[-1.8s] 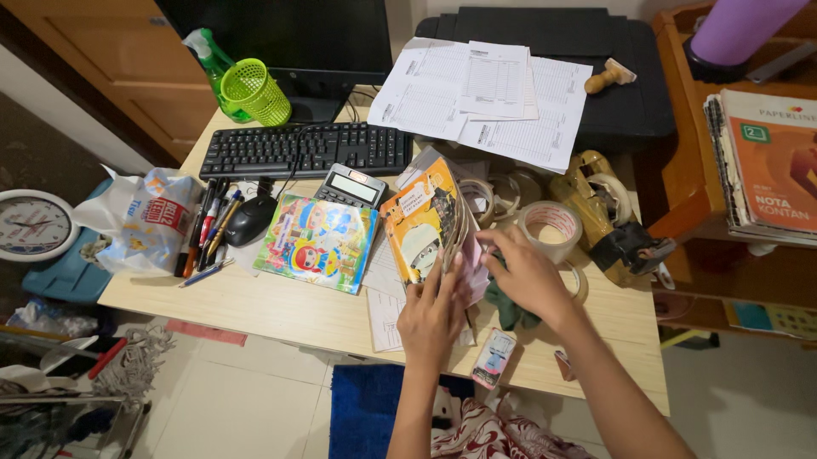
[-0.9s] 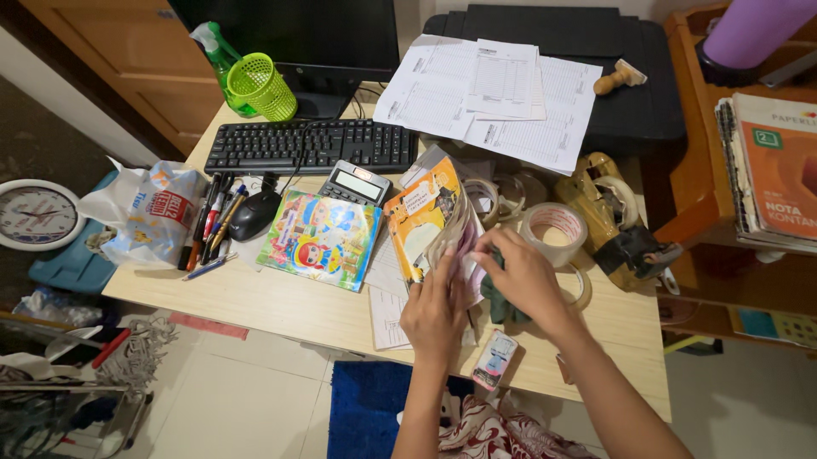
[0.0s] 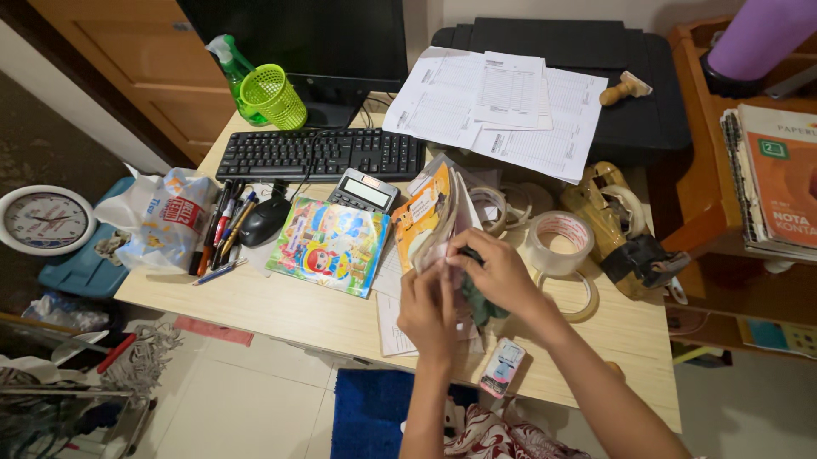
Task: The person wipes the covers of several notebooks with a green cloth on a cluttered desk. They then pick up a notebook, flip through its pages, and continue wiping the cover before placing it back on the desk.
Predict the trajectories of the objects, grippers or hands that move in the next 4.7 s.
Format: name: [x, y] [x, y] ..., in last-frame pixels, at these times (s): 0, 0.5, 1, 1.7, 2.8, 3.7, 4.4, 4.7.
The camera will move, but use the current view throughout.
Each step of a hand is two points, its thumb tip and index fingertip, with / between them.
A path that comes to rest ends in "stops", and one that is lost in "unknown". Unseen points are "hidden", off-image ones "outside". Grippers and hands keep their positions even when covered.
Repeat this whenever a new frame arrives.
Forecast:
orange-covered notebook with loose receipts: [437, 235] [446, 234] [433, 242] [447, 236] [443, 238] [420, 245] [437, 242] [440, 240]
dark green cloth: [481, 298] [474, 339] [470, 340] [500, 327] [492, 327] [502, 317] [500, 317] [494, 322]
left hand: [446, 273]/[438, 262] [436, 275]/[421, 263] [413, 279]/[401, 265] [477, 298]/[467, 256] [471, 297]/[466, 257] [404, 291]/[393, 268] [465, 297]/[456, 260] [478, 302]/[459, 260]
right hand: [451, 258]/[454, 249] [458, 288]/[455, 257] [448, 294]/[440, 264] [494, 291]/[499, 255] [482, 273]/[483, 269] [477, 275]/[491, 261] [484, 281]/[499, 249] [481, 292]/[490, 258]

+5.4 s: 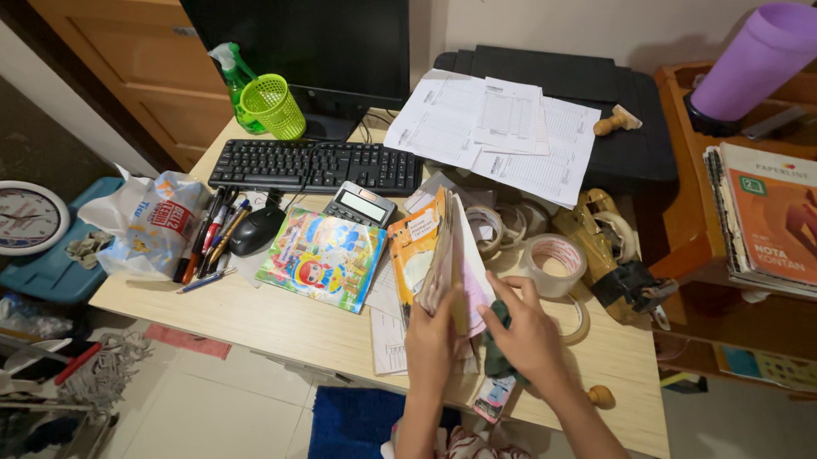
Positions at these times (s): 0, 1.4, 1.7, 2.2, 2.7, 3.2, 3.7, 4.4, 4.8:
orange-covered notebook with loose receipts: [439, 260] [402, 271] [399, 270] [395, 264] [411, 256] [415, 259] [426, 259] [436, 264] [438, 263]
dark green cloth: [499, 347] [483, 371] [477, 358] [458, 339] [471, 333] [471, 326] [487, 333] [492, 351] [492, 353]
left hand: [451, 323]/[455, 282] [383, 320]/[372, 287] [378, 319]/[368, 287] [379, 316]/[371, 280] [402, 313]/[396, 276] [408, 317]/[404, 278] [431, 327]/[446, 286] [478, 326]/[464, 285] [449, 326]/[451, 284]
right hand: [481, 309]/[491, 275] [455, 324]/[463, 296] [451, 318]/[454, 308] [442, 296]/[438, 288] [464, 284]/[475, 269] [464, 277]/[477, 275] [479, 283]/[490, 274] [483, 316]/[489, 301] [476, 309]/[484, 286]

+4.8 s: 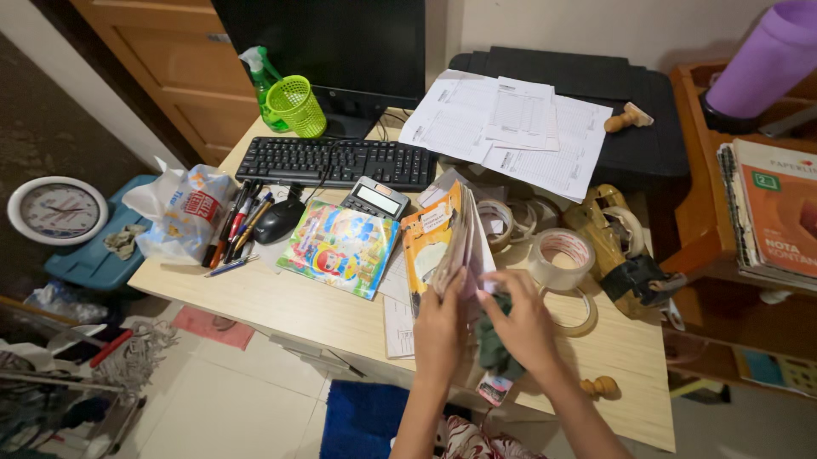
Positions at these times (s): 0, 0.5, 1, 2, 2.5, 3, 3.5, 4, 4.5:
orange-covered notebook with loose receipts: [446, 250] [442, 259] [422, 260] [409, 260] [423, 259] [443, 253] [440, 253] [444, 249] [445, 257]
left hand: [455, 310]/[457, 270] [432, 306]/[436, 274] [418, 299]/[394, 274] [388, 299]/[372, 299] [408, 303]/[402, 278] [458, 322]/[452, 315] [461, 318]/[454, 311] [450, 312]/[449, 287] [426, 310]/[441, 269]
right hand: [481, 294]/[489, 274] [490, 302]/[501, 269] [483, 303]/[500, 274] [481, 289]/[492, 287] [487, 286]/[502, 284] [489, 289]/[498, 270] [485, 294]/[490, 265] [473, 292]/[473, 269] [485, 295]/[497, 267]

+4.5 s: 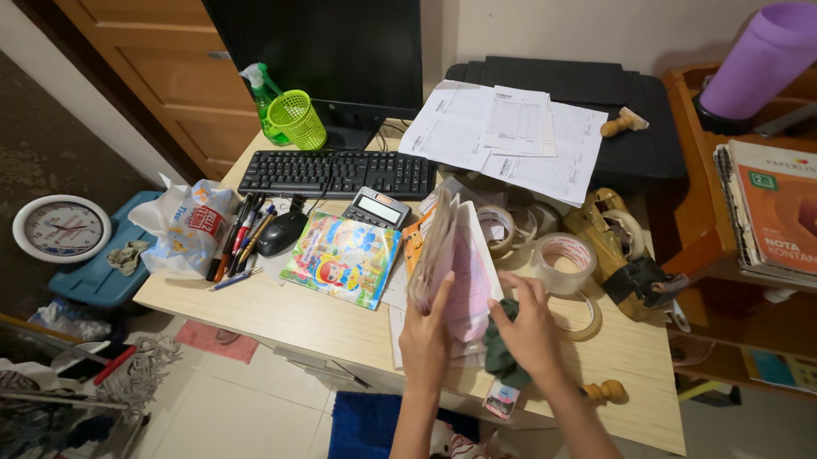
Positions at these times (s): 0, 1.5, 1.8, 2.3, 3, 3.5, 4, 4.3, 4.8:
orange-covered notebook with loose receipts: [451, 264] [442, 257] [438, 256] [431, 263] [431, 262] [429, 260] [432, 257] stops
dark green cloth: [504, 347] [492, 337] [465, 333] [507, 338] [494, 331] [495, 325] [500, 313] [507, 309] [512, 310]
left hand: [433, 318]/[447, 276] [450, 324]/[435, 277] [428, 325]/[427, 279] [417, 325]/[420, 278] [423, 314]/[419, 274] [425, 310]/[413, 276] [449, 313]/[410, 274] [444, 320]/[416, 274] [463, 319]/[418, 273]
right hand: [491, 301]/[503, 274] [477, 290]/[478, 286] [450, 286]/[450, 286] [487, 297]/[498, 266] [472, 306]/[487, 281] [476, 288]/[484, 278] [483, 271]/[501, 257] [483, 270]/[491, 264] [487, 272]/[483, 260]

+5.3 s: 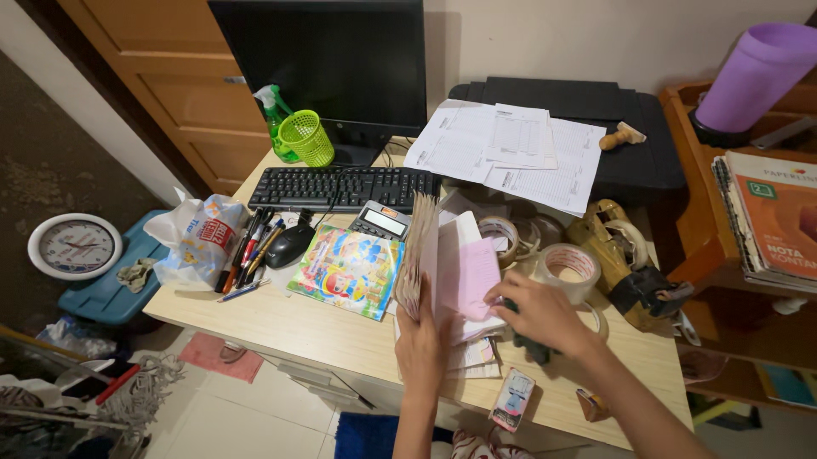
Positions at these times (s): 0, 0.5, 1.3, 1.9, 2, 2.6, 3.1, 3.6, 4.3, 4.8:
dark green cloth: [532, 335] [522, 337] [527, 332] [519, 330] [519, 331] [518, 333] [517, 332] [521, 320] [522, 364] [511, 354]
left hand: [452, 317]/[424, 278] [452, 311]/[419, 276] [457, 315]/[421, 279] [458, 314]/[427, 282] [458, 313]/[428, 283] [455, 312]/[424, 284] [454, 311]/[424, 282] [455, 314]/[425, 286] [487, 339]/[466, 322] [479, 327]/[472, 310]
right hand: [492, 313]/[491, 305] [489, 312]/[492, 280] [486, 319]/[472, 258] [486, 301]/[476, 293] [485, 298]/[473, 289] [487, 299]/[466, 282] [487, 300]/[464, 279] [480, 302]/[468, 292] [501, 317]/[503, 289] [492, 305]/[490, 287]

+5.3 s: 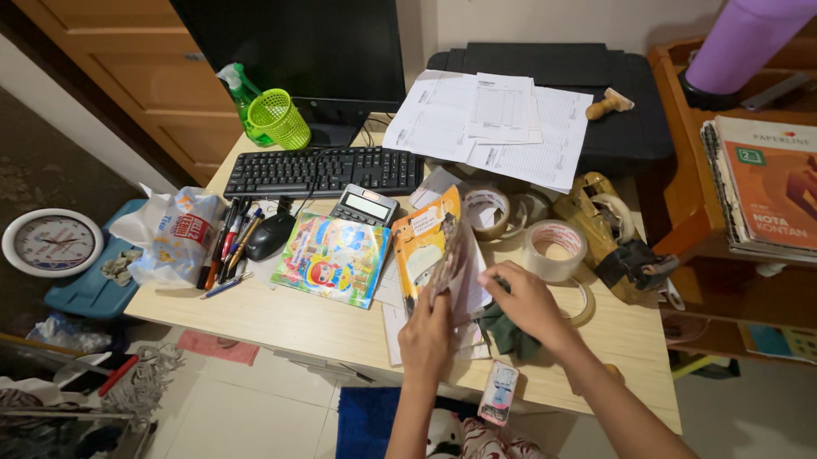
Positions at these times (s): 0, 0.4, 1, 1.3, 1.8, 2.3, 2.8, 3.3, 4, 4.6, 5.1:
orange-covered notebook with loose receipts: [435, 252] [432, 251] [430, 260] [420, 258] [418, 256] [422, 256] [430, 249] [434, 255] [429, 254] [426, 266] [414, 266]
dark green cloth: [508, 329] [494, 315] [506, 323] [496, 315] [489, 312] [495, 302] [497, 294] [517, 327] [493, 312] [509, 342] [506, 342]
left hand: [444, 310]/[443, 300] [457, 314]/[447, 295] [418, 304]/[414, 286] [407, 303]/[401, 276] [410, 306]/[404, 278] [413, 309]/[409, 277] [444, 312]/[437, 298] [465, 312]/[446, 291] [441, 315]/[446, 282] [422, 313]/[402, 283] [412, 314]/[388, 288]
right hand: [481, 280]/[484, 275] [468, 277]/[468, 264] [480, 283]/[477, 267] [461, 276]/[475, 251] [458, 270]/[472, 251] [462, 263]/[465, 262] [472, 246]/[478, 239] [482, 293]/[479, 273] [464, 266]/[466, 250] [477, 304]/[492, 285] [482, 295]/[491, 292]

